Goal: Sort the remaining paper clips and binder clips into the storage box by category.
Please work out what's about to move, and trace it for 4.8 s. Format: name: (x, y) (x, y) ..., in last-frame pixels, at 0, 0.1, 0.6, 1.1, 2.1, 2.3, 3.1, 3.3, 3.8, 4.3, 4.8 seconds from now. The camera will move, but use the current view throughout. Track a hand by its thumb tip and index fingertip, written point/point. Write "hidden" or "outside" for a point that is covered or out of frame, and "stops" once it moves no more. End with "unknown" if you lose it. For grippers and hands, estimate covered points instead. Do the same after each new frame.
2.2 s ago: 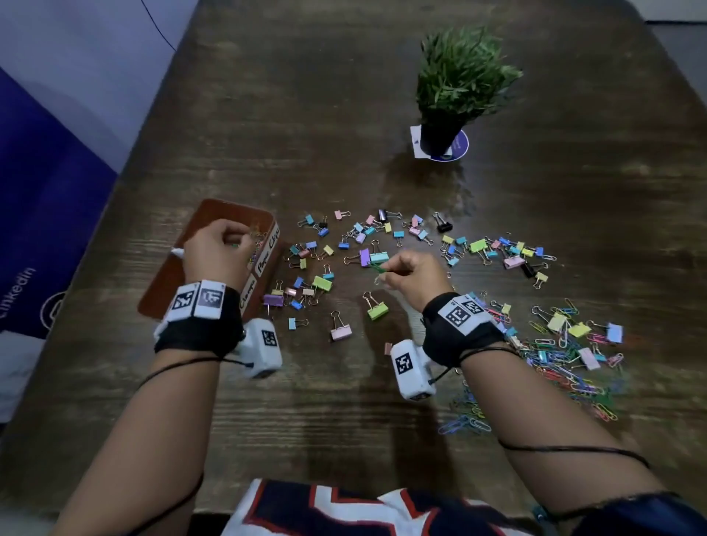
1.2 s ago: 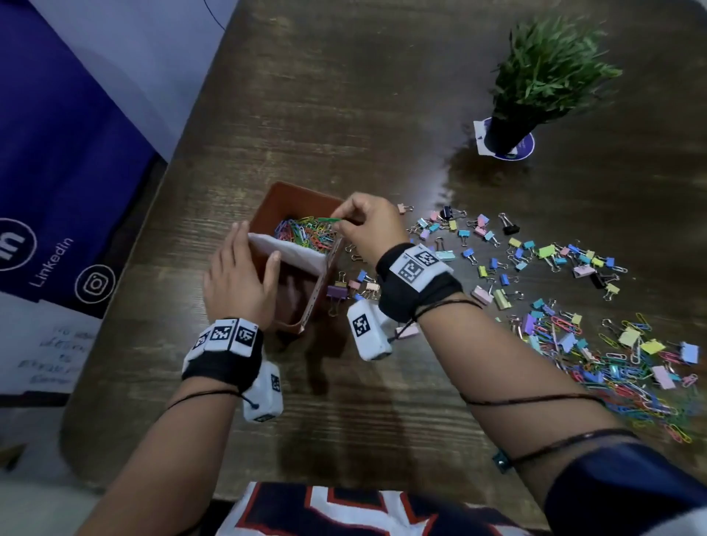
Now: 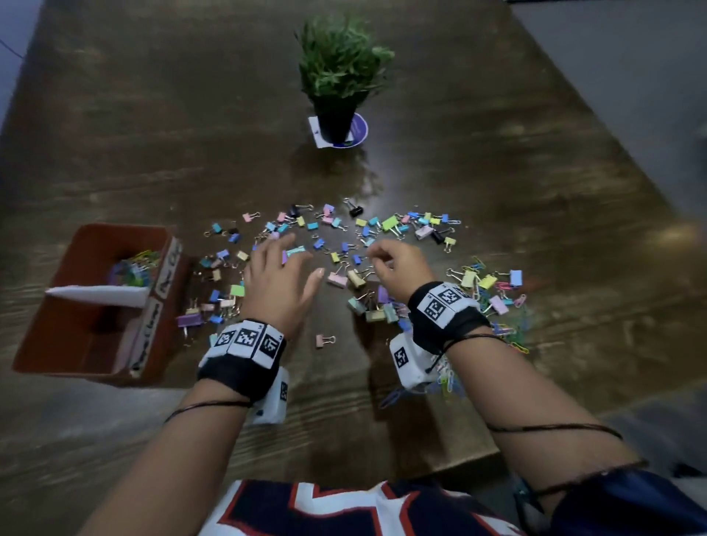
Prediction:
pale paper clip: hidden hidden hidden hidden hidden (410, 278) (132, 253) hidden hidden hidden hidden
light blue paper clip: hidden hidden hidden hidden hidden (448, 231) (286, 250) (267, 260) hidden hidden hidden
left hand: (320, 269)/(308, 260) (356, 276)/(347, 268) (456, 276)/(453, 270) (462, 282)/(456, 277) (451, 289)/(449, 288) (416, 276)/(413, 275) (132, 256)/(118, 244) (94, 288)/(60, 274) (84, 301)/(58, 283) (90, 301)/(57, 280) (283, 270)/(275, 249)
right hand: (375, 261)/(364, 256) (417, 256)/(407, 254) (492, 266)/(481, 259) (487, 265)/(481, 267) (478, 260)/(479, 259) (455, 231)/(453, 228) (295, 251)/(286, 249) (278, 262)/(269, 262) (139, 255)/(129, 247) (206, 255)/(188, 234) (382, 252)/(372, 243)

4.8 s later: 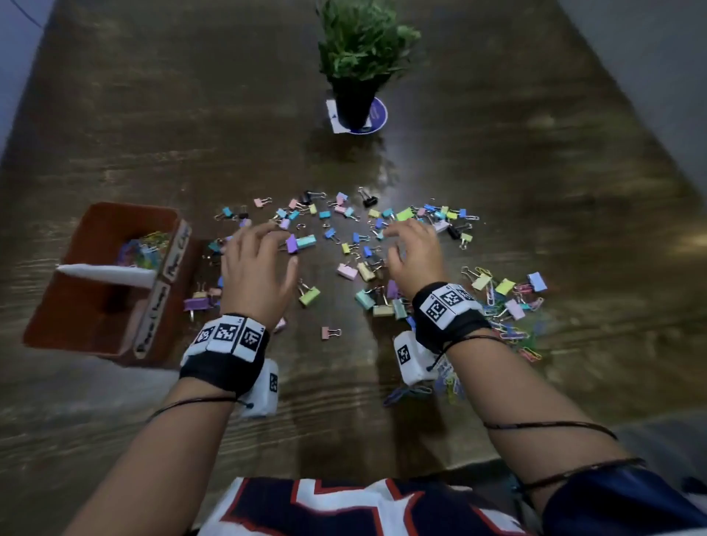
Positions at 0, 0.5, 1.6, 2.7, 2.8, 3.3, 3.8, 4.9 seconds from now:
orange paper clip: hidden hidden hidden hidden hidden (400, 238) (313, 266) hidden
left hand: (292, 260)/(284, 237) (426, 283)/(426, 275) (419, 270)/(414, 268) (437, 284)/(437, 281) (439, 282)/(440, 280) (345, 255)/(344, 252) (139, 236)/(132, 235) (98, 289)/(63, 264)
right hand: (394, 246)/(385, 236) (548, 286)/(563, 268) (546, 251)/(536, 247) (467, 283)/(464, 278) (468, 282)/(463, 277) (395, 244)/(400, 243) (314, 268)/(315, 264) (136, 238)/(132, 224)

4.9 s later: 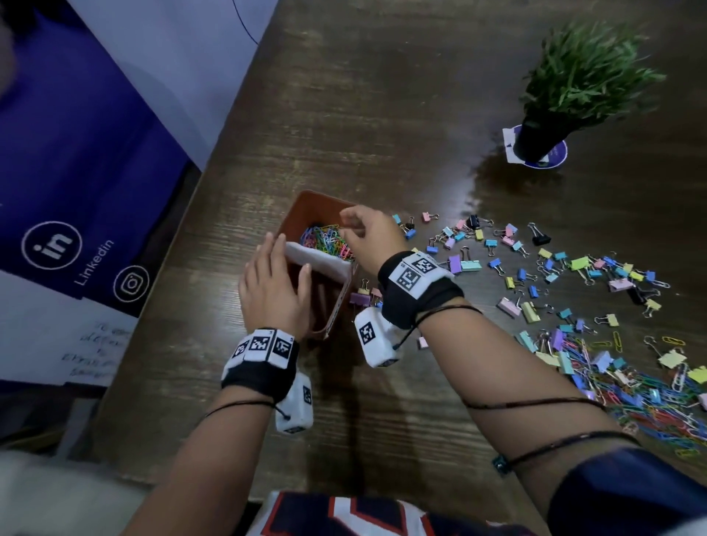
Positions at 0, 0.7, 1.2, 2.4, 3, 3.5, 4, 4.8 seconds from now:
large pink paper clip: hidden hidden hidden (564, 347) (498, 283) (352, 231) (348, 247) (348, 247)
yellow paper clip: hidden hidden hidden hidden (569, 313) (502, 301) (492, 300) (339, 223)
left hand: (303, 267)/(280, 238) (368, 261)/(356, 231) (553, 319)/(548, 311) (578, 336)/(573, 332) (497, 287)/(496, 289) (343, 244)/(339, 247) (328, 230)/(318, 223) (296, 265)/(271, 239)
right hand: (342, 230)/(339, 216) (458, 288)/(448, 287) (618, 331)/(610, 330) (608, 358)/(604, 349) (580, 314)/(579, 308) (501, 303)/(502, 297) (491, 307)/(496, 302) (346, 229)/(342, 222)

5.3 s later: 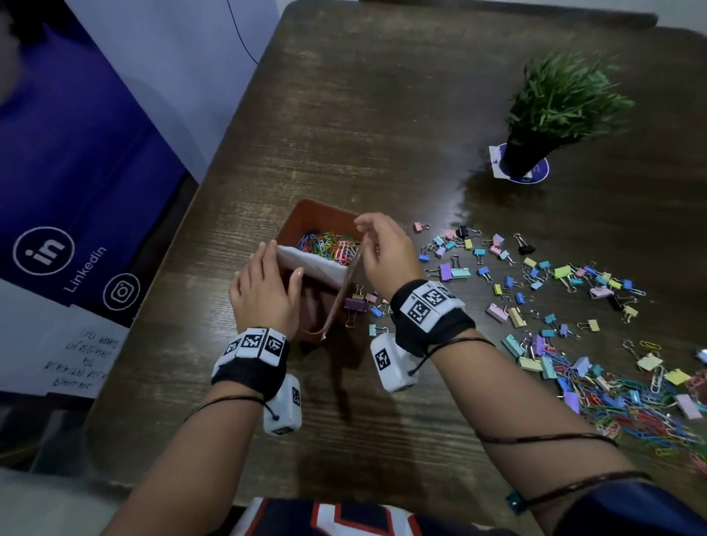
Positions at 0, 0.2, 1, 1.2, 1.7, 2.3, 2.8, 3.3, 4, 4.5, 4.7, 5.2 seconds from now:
small pink binder clip: hidden hidden (600, 382) (600, 382) (600, 382) (600, 382) (601, 382) (600, 356) (590, 344) (605, 348) (596, 346) (596, 346)
orange-yellow paper clip: hidden hidden hidden hidden hidden hidden (618, 376) (627, 365) (619, 348) hidden hidden hidden
left hand: (295, 269)/(270, 243) (314, 265)/(288, 233) (554, 348)/(556, 333) (575, 348)/(566, 340) (566, 346)/(560, 343) (558, 341)/(556, 336) (564, 338)/(551, 341) (551, 352)/(541, 348) (544, 333)/(533, 329) (559, 347)/(544, 345) (553, 351)/(541, 351) (553, 360)/(539, 352)
right hand: (369, 240)/(355, 224) (409, 255)/(393, 240) (660, 330)/(647, 326) (663, 340)/(651, 336) (657, 346)/(651, 349) (622, 364)/(617, 363) (617, 381)/(614, 376) (624, 367)/(625, 367) (628, 344)/(621, 342) (637, 359)/(635, 360) (629, 373)/(627, 372) (625, 367)/(642, 371)

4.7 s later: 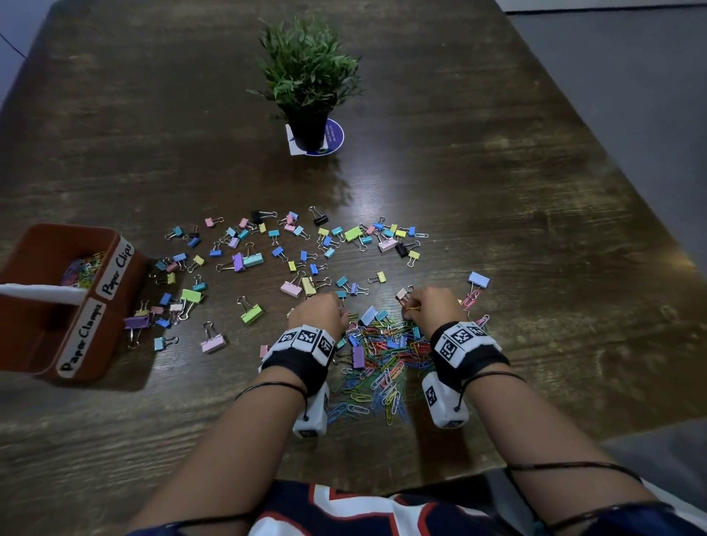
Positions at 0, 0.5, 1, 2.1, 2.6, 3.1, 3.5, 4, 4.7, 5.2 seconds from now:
orange-yellow paper clip: hidden hidden hidden (251, 273) (121, 255) hidden hidden hidden hidden hidden
left hand: (342, 312)/(335, 314) (343, 321)/(334, 317) (338, 316)/(334, 315) (64, 251)/(55, 245) (25, 299)/outside (16, 298)/outside (61, 289)/(39, 262) (281, 298)/(281, 294) (319, 321)/(313, 321) (340, 316)/(342, 312)
right hand: (409, 312)/(410, 311) (404, 308)/(407, 309) (396, 306)/(401, 304) (252, 282)/(251, 277) (117, 262)/(113, 260) (77, 248)/(65, 245) (152, 255)/(137, 254) (345, 289)/(338, 289) (393, 318)/(392, 314) (408, 322)/(403, 323)

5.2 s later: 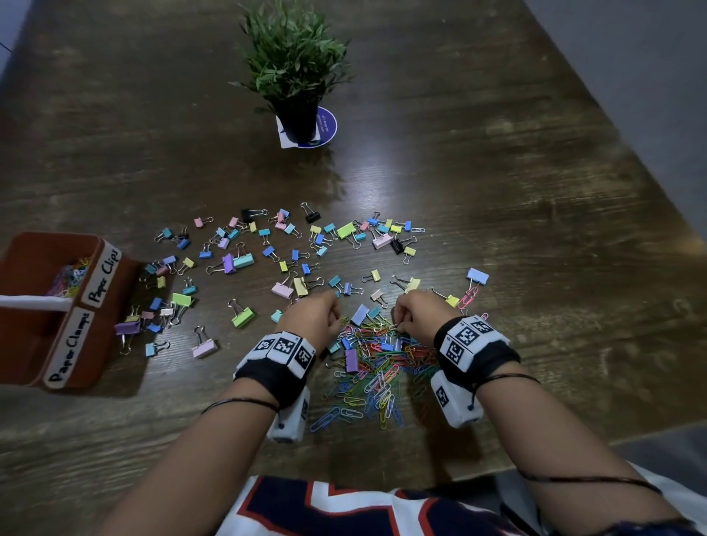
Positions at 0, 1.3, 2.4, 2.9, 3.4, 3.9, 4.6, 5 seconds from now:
white paper clip: hidden (271, 281) (18, 232) hidden hidden hidden hidden hidden
left hand: (332, 318)/(335, 314) (159, 292)/(162, 291) outside outside (117, 299)/(115, 276) (271, 306)/(275, 300) (339, 313)/(333, 310) (337, 315)/(334, 311)
right hand: (403, 323)/(398, 324) (272, 286)/(273, 284) (31, 241)/(23, 237) (69, 259)/(46, 263) (238, 287)/(222, 289) (337, 299)/(332, 303) (401, 337)/(399, 328) (417, 321)/(403, 324)

